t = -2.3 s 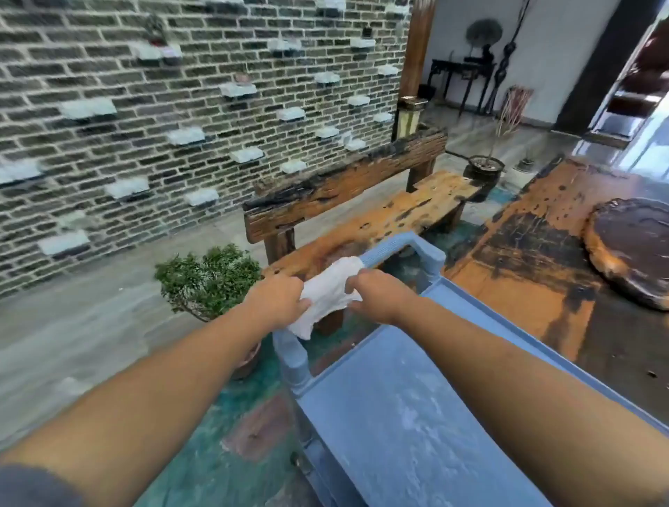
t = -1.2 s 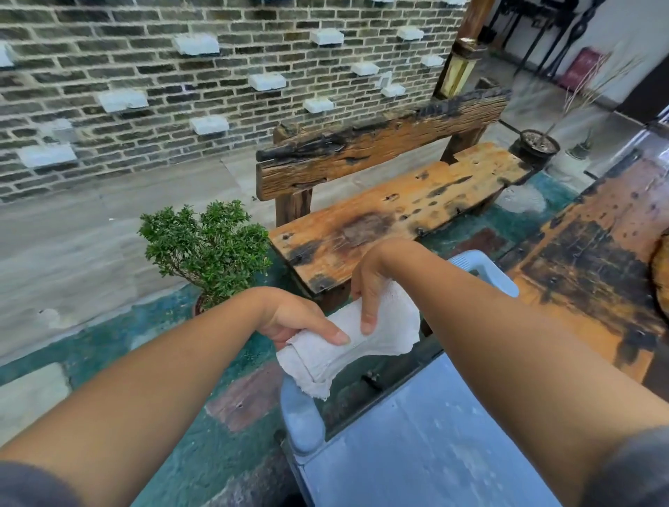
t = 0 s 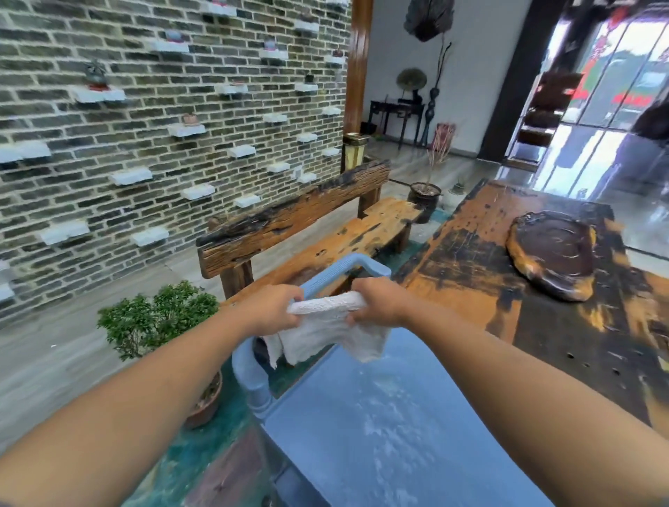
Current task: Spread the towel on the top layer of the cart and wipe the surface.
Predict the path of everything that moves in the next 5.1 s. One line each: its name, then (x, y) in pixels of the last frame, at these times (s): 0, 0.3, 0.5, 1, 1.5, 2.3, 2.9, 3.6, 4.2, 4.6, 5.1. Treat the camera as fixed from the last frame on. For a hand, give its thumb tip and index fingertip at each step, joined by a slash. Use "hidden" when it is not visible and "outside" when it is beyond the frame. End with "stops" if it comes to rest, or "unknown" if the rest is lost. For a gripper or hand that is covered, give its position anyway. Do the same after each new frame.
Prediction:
white towel: (326, 326) (386, 366) (404, 378) (392, 376) (384, 387) (353, 435) (352, 438) (373, 381) (407, 330) (380, 409) (375, 445)
left hand: (300, 319)/(301, 315) (358, 359)/(356, 354) (392, 372)/(383, 371) (372, 357)/(371, 346) (342, 367)/(354, 369) (278, 451)/(298, 447) (352, 346)/(349, 334) (342, 340)/(345, 350) (346, 346)/(347, 347) (345, 347)/(343, 352) (346, 347)/(342, 353)
right hand: (346, 318)/(353, 302) (412, 354)/(423, 342) (436, 369)/(445, 362) (430, 390)/(429, 382) (412, 429)/(414, 417) (363, 504)/(363, 506) (303, 457)/(315, 413) (325, 385)/(343, 355) (370, 325)/(388, 307) (342, 401)/(364, 376) (331, 434)/(356, 404)

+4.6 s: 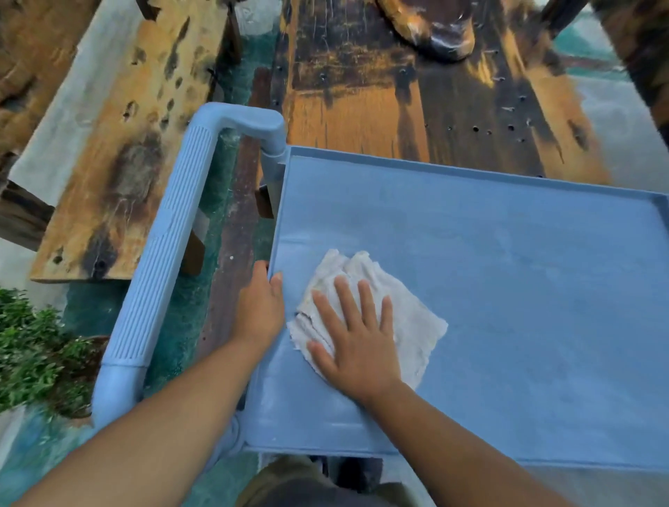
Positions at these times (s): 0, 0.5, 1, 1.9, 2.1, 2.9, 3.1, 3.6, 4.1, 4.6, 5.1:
white towel: (364, 322) (380, 364) (390, 232) (421, 318) (438, 358) (463, 377) (466, 375) (472, 262) (464, 210) (474, 269) (491, 357)
left hand: (277, 272)/(276, 277) (278, 272)/(276, 280) (282, 272)/(280, 274) (282, 269)/(280, 278) (283, 265)/(278, 275) (396, 290)/(386, 256) (410, 294)/(396, 261) (416, 301)/(401, 262) (419, 306)/(400, 262) (411, 304)/(393, 259) (409, 317)/(387, 269)
right hand: (314, 341)/(323, 295) (327, 388)/(333, 334) (347, 247)/(353, 211) (377, 335)/(379, 291) (391, 378)/(393, 331) (425, 404)/(421, 355) (426, 404)/(423, 351) (431, 285)/(428, 241) (428, 226)/(427, 188) (434, 289)/(436, 245) (446, 380)/(450, 329)

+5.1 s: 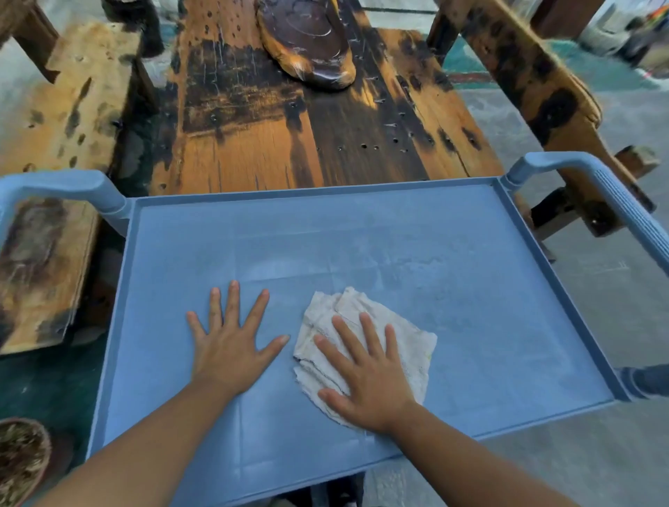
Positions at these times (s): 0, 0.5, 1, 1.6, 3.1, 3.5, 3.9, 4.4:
white towel: (363, 355) (362, 381) (370, 269) (355, 218) (433, 369) (418, 301) (402, 217) (437, 280)
left hand: (283, 333)/(260, 290) (269, 351)/(247, 307) (267, 339)/(246, 299) (252, 318)/(233, 281) (347, 300)/(324, 272) (349, 306)/(332, 275) stops
right hand: (322, 388)/(323, 337) (321, 419)/(318, 362) (332, 289)/(333, 247) (323, 233)/(323, 201) (401, 408)/(396, 348) (387, 330)/(383, 282) (373, 231)/(369, 199) (408, 302)/(405, 263)

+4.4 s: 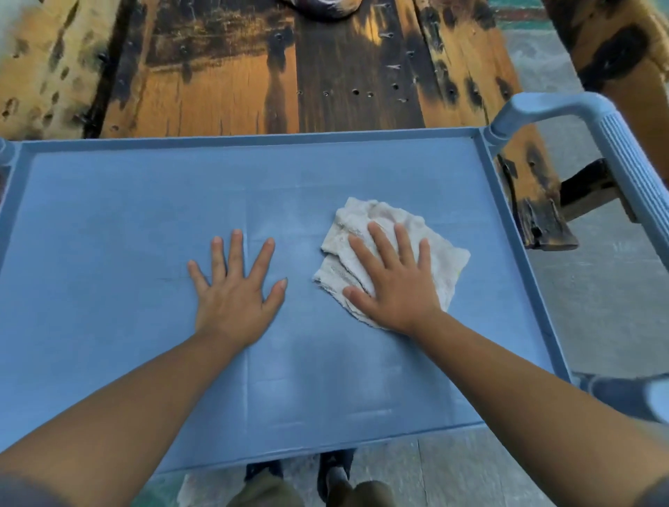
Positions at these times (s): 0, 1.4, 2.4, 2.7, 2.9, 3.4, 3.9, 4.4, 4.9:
white towel: (389, 263) (435, 187) (506, 349) (504, 351) (488, 354) (205, 400) (197, 399) (213, 392) (187, 420)
left hand: (279, 279)/(265, 242) (352, 289)/(345, 250) (325, 307)/(323, 269) (145, 395)/(137, 346) (140, 393)/(132, 346) (120, 392)/(109, 345) (128, 355)/(111, 320) (182, 365)/(167, 330) (138, 407)/(124, 408)
right hand: (347, 286)/(356, 239) (395, 189)/(414, 152) (461, 373)/(469, 314) (457, 373)/(463, 315) (439, 377)/(447, 320) (162, 462)/(144, 400) (214, 381)/(219, 324) (257, 368)/(268, 336) (260, 394)/(275, 384)

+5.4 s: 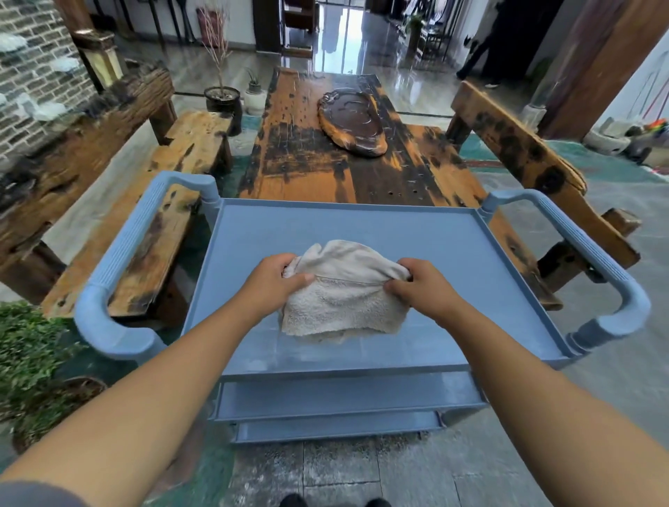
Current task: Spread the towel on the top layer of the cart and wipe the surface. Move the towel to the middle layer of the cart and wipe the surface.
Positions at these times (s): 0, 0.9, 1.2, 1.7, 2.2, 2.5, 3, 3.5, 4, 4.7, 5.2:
white towel: (343, 291) (299, 404) (276, 407) (278, 419) (279, 409) (283, 414) (283, 406) (271, 407) (274, 403) (289, 299) (290, 319)
left hand: (312, 276)/(306, 278) (263, 394)/(263, 392) (244, 400)/(243, 405) (251, 402)/(249, 411) (256, 405)/(260, 387) (259, 401)/(259, 399) (261, 382)/(258, 385) (255, 358)/(250, 347) (248, 336)/(249, 343) (264, 348)/(260, 332) (260, 345)/(261, 329)
right hand: (392, 285)/(399, 288) (345, 391)/(354, 391) (317, 411)/(328, 411) (308, 407)/(313, 394) (305, 402)/(301, 384) (310, 399)/(307, 395) (307, 383)/(308, 384) (279, 404)/(271, 385) (271, 412)/(255, 395) (282, 306)/(284, 288) (283, 327)/(279, 307)

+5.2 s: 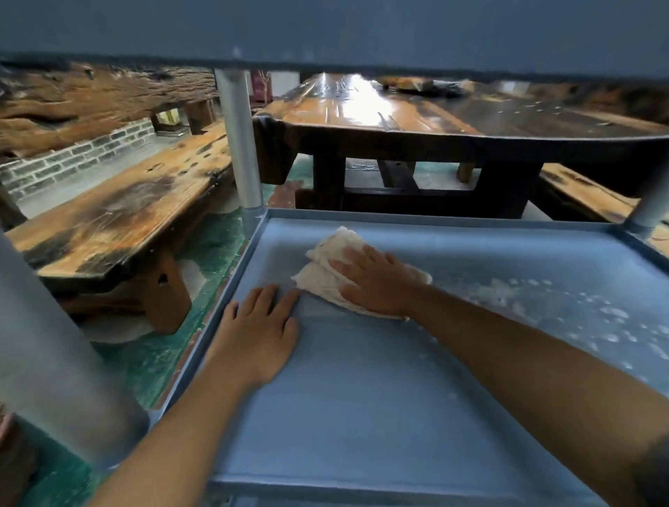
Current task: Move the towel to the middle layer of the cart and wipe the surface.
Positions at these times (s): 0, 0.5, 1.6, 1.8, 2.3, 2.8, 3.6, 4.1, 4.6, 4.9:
white towel: (353, 274) (422, 404) (394, 245) (399, 246) (503, 352) (578, 404) (494, 250) (501, 266) (645, 399) (650, 403)
left hand: (291, 311)/(295, 285) (299, 303)/(296, 293) (394, 343)/(371, 308) (397, 339)/(376, 299) (391, 336)/(374, 299) (463, 339)/(441, 307) (486, 366)/(455, 312) (471, 355)/(449, 308) (467, 351)/(449, 314) (517, 346)/(500, 330)
right hand: (341, 283)/(331, 254) (419, 460)/(382, 387) (378, 252)/(375, 233) (379, 252)/(377, 233) (488, 378)/(464, 327) (556, 437)/(520, 374) (458, 245)/(478, 229) (464, 260)/(478, 240) (608, 420)/(583, 356) (625, 436)/(576, 366)

